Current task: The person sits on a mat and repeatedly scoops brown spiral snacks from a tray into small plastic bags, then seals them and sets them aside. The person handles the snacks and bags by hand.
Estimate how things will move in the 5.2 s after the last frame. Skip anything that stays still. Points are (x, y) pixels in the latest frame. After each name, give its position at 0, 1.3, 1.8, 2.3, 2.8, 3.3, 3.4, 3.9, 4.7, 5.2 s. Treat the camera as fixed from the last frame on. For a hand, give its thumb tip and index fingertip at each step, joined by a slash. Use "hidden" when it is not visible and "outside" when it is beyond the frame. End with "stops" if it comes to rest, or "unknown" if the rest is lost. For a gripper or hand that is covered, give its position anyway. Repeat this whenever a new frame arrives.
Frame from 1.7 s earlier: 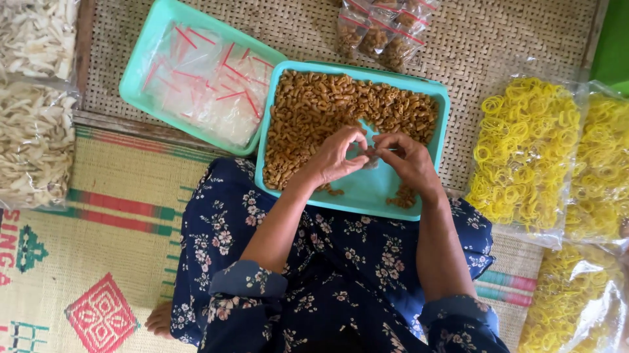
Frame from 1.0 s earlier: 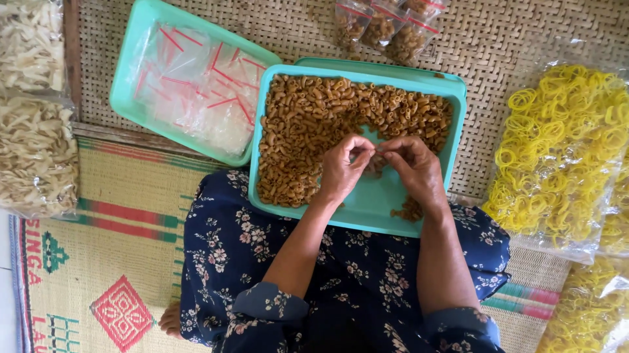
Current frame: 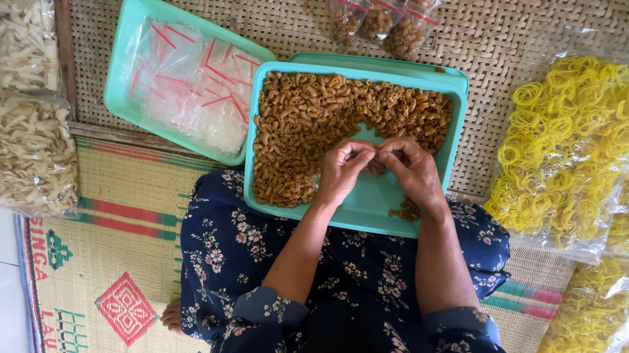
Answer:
small zip bag of brown snacks: (374, 164) (368, 177) (368, 192) (347, 130) outside outside outside stops
left hand: (375, 153)/(374, 149) (363, 165)/(373, 160) (361, 219)/(350, 197) (368, 240)/(371, 213) (366, 238)/(373, 210) (370, 237)/(375, 212) (372, 236)/(373, 216) (367, 235)/(363, 214) (230, 141)/(235, 148) (235, 117)/(223, 106)
right hand: (383, 152)/(381, 152) (378, 173)/(379, 162) (379, 187)/(377, 179) (367, 116)/(374, 142) outside outside outside (380, 92)/(372, 93) (409, 200)/(403, 201) (412, 195)/(406, 195)

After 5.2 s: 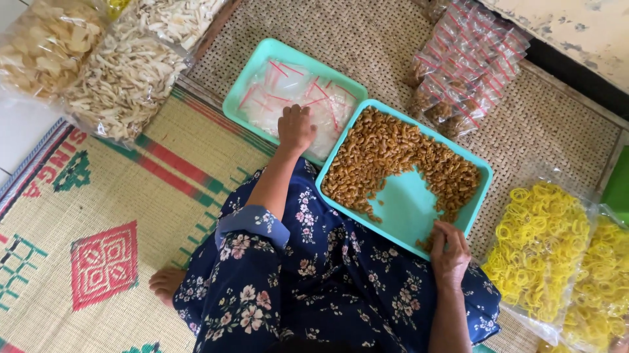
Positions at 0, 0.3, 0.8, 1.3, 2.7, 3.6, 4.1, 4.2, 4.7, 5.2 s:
small clear zip bag with red strip: hidden hidden (303, 107) (358, 135) (416, 211) (416, 215) (401, 196) (400, 192) (402, 180) (413, 176)
left hand: (313, 126)/(307, 115) (312, 117)/(308, 106) (307, 116)/(305, 115) (363, 142)/(358, 115) (413, 209)/(432, 198) (401, 206)/(402, 212) (385, 188)/(386, 196) (383, 184)/(386, 193) (392, 184)/(388, 185) (408, 180)/(405, 184)
right hand: (439, 228)/(436, 226) (438, 226)/(435, 224) (437, 224)/(434, 223) (439, 225)/(439, 219) (421, 220)/(422, 218) (422, 219)/(421, 216) (432, 209)/(442, 204) (433, 202)/(444, 201) (433, 175)/(436, 168) (428, 180)/(427, 172)

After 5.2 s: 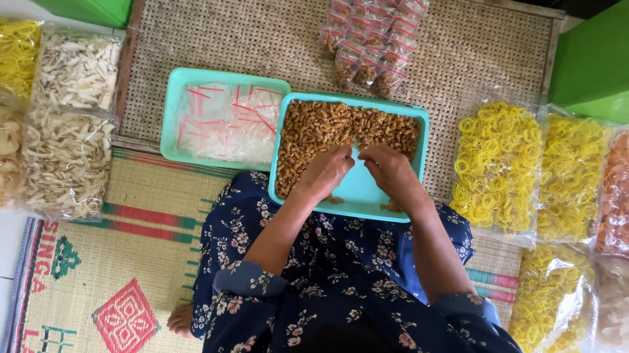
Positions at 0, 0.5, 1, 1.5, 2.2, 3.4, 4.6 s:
left hand: (349, 164)/(347, 168) (345, 172)/(342, 176) (345, 173)/(341, 177) (348, 170)/(347, 173) (346, 170)/(345, 175) (361, 186)/(349, 177) (349, 174)/(353, 177)
right hand: (362, 161)/(358, 154) (380, 177)/(389, 154) (358, 150)/(363, 129) (366, 151)/(365, 145) (395, 207)/(398, 185) (372, 169)/(372, 152) (374, 172)/(373, 169)

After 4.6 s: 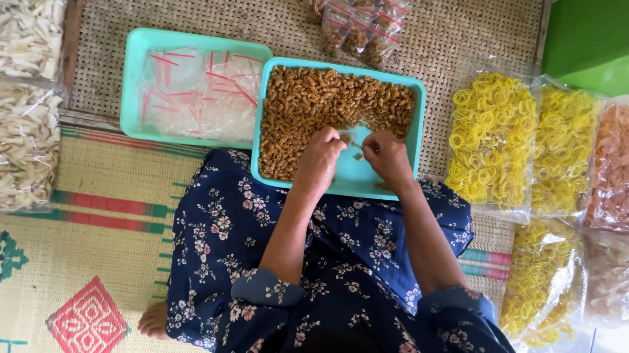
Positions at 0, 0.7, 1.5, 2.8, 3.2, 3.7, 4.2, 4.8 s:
small clear zip bag with red strip: (346, 139) (341, 143) (332, 139) (332, 140) (329, 138) (336, 140) (332, 141) (327, 139)
left hand: (340, 148)/(343, 151) (337, 158)/(338, 153) (326, 147)/(329, 150) (327, 150)/(325, 151) (326, 150)/(323, 153) (333, 154)/(329, 156) (328, 154)/(326, 154) (323, 148)/(322, 153)
right hand: (365, 148)/(364, 145) (358, 145)/(352, 131) (345, 131)/(351, 104) (344, 146)/(356, 118) (339, 124)/(343, 103) (344, 136)/(339, 125) (351, 157)/(360, 129) (340, 126)/(347, 103)

